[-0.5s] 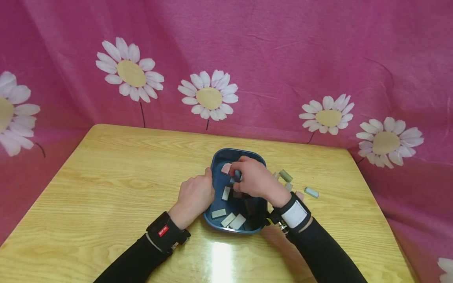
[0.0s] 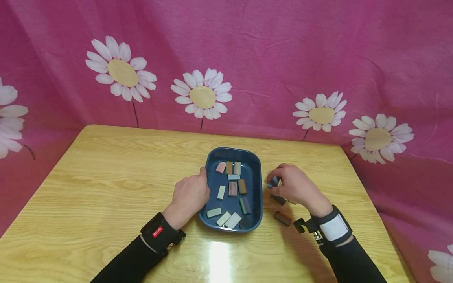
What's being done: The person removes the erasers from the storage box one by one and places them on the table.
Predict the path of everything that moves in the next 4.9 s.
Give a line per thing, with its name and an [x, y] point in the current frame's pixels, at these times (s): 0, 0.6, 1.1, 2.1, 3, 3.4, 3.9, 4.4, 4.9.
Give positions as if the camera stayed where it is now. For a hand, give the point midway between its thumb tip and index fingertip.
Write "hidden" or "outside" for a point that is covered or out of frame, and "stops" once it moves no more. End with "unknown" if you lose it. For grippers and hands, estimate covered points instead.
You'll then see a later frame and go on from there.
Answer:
blue-grey eraser: [273, 182] [296, 195] [301, 194] hidden [309, 204] stops
right hand: [271, 184] [292, 196] [297, 194] [282, 186] [225, 169] [228, 171] [230, 172] [254, 162] [286, 167]

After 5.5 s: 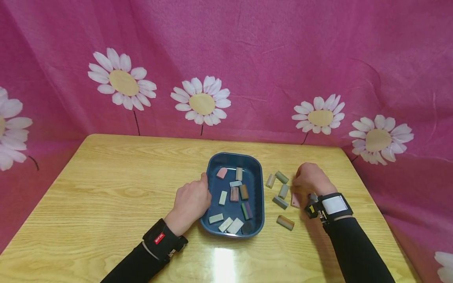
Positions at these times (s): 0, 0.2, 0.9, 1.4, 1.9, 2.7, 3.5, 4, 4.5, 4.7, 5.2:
dark brown eraser: [244, 192] [244, 192] [244, 192] [242, 192] [240, 193] [270, 179] [300, 218] hidden hidden hidden hidden
right hand: [298, 182] [297, 179] [251, 174] [240, 190] [241, 193] [268, 181] [299, 219] [291, 205] [261, 181] [258, 177] [256, 179]

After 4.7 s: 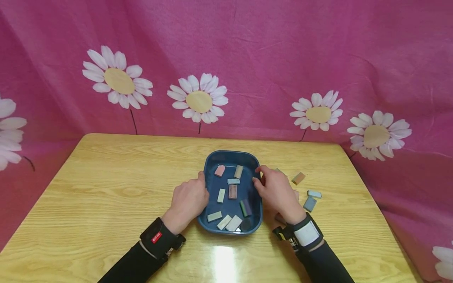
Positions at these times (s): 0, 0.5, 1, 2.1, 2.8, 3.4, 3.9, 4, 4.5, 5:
pale green eraser: [221, 196] [221, 196] [221, 196] hidden [220, 189] [196, 189] [178, 190] stops
left hand: [207, 178] [207, 178] [220, 180] [232, 196] [224, 190] [188, 185] [188, 189] [191, 187] [230, 198] [243, 222]

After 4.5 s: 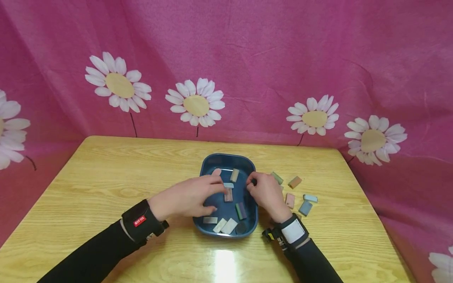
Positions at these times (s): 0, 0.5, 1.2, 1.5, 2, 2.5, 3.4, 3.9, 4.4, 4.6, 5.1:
wide white eraser: [229, 226] [229, 226] [229, 227] [228, 224] [214, 195] [188, 180] [187, 193] stops
left hand: [224, 200] [237, 223] [235, 224] [233, 224] [219, 198] [195, 183] [192, 194] [218, 174] [238, 199] [243, 213] [237, 217]

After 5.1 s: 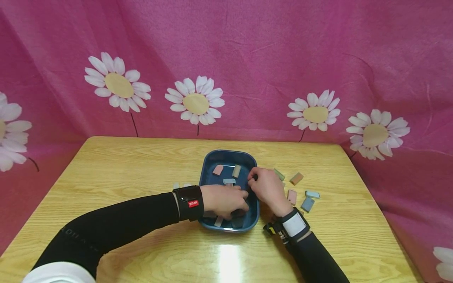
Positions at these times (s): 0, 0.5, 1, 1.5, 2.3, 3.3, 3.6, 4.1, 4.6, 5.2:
purple and green eraser: [239, 207] [234, 207] [207, 175] [180, 170] [172, 169] stops
pale green eraser: [210, 215] [210, 215] [210, 215] [210, 215] [210, 215] [210, 215] [212, 211] [213, 211] [211, 196] [189, 174]
left hand: [239, 214] [231, 211] [211, 180] [185, 172] [189, 164] [222, 208] [216, 211] [217, 211] [214, 197] [195, 176]

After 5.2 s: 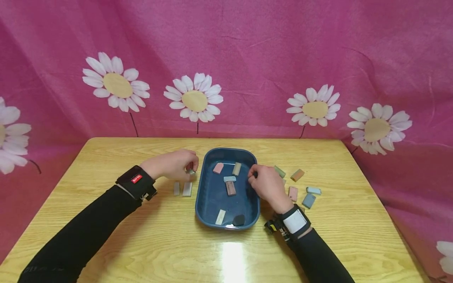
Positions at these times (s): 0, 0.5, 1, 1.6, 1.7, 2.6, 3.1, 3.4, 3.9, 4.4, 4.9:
dusty pink eraser: [231, 188] [231, 188] [231, 188] [231, 188] [231, 188] [228, 194] [226, 197] [227, 196] [207, 162] [190, 159] [189, 165]

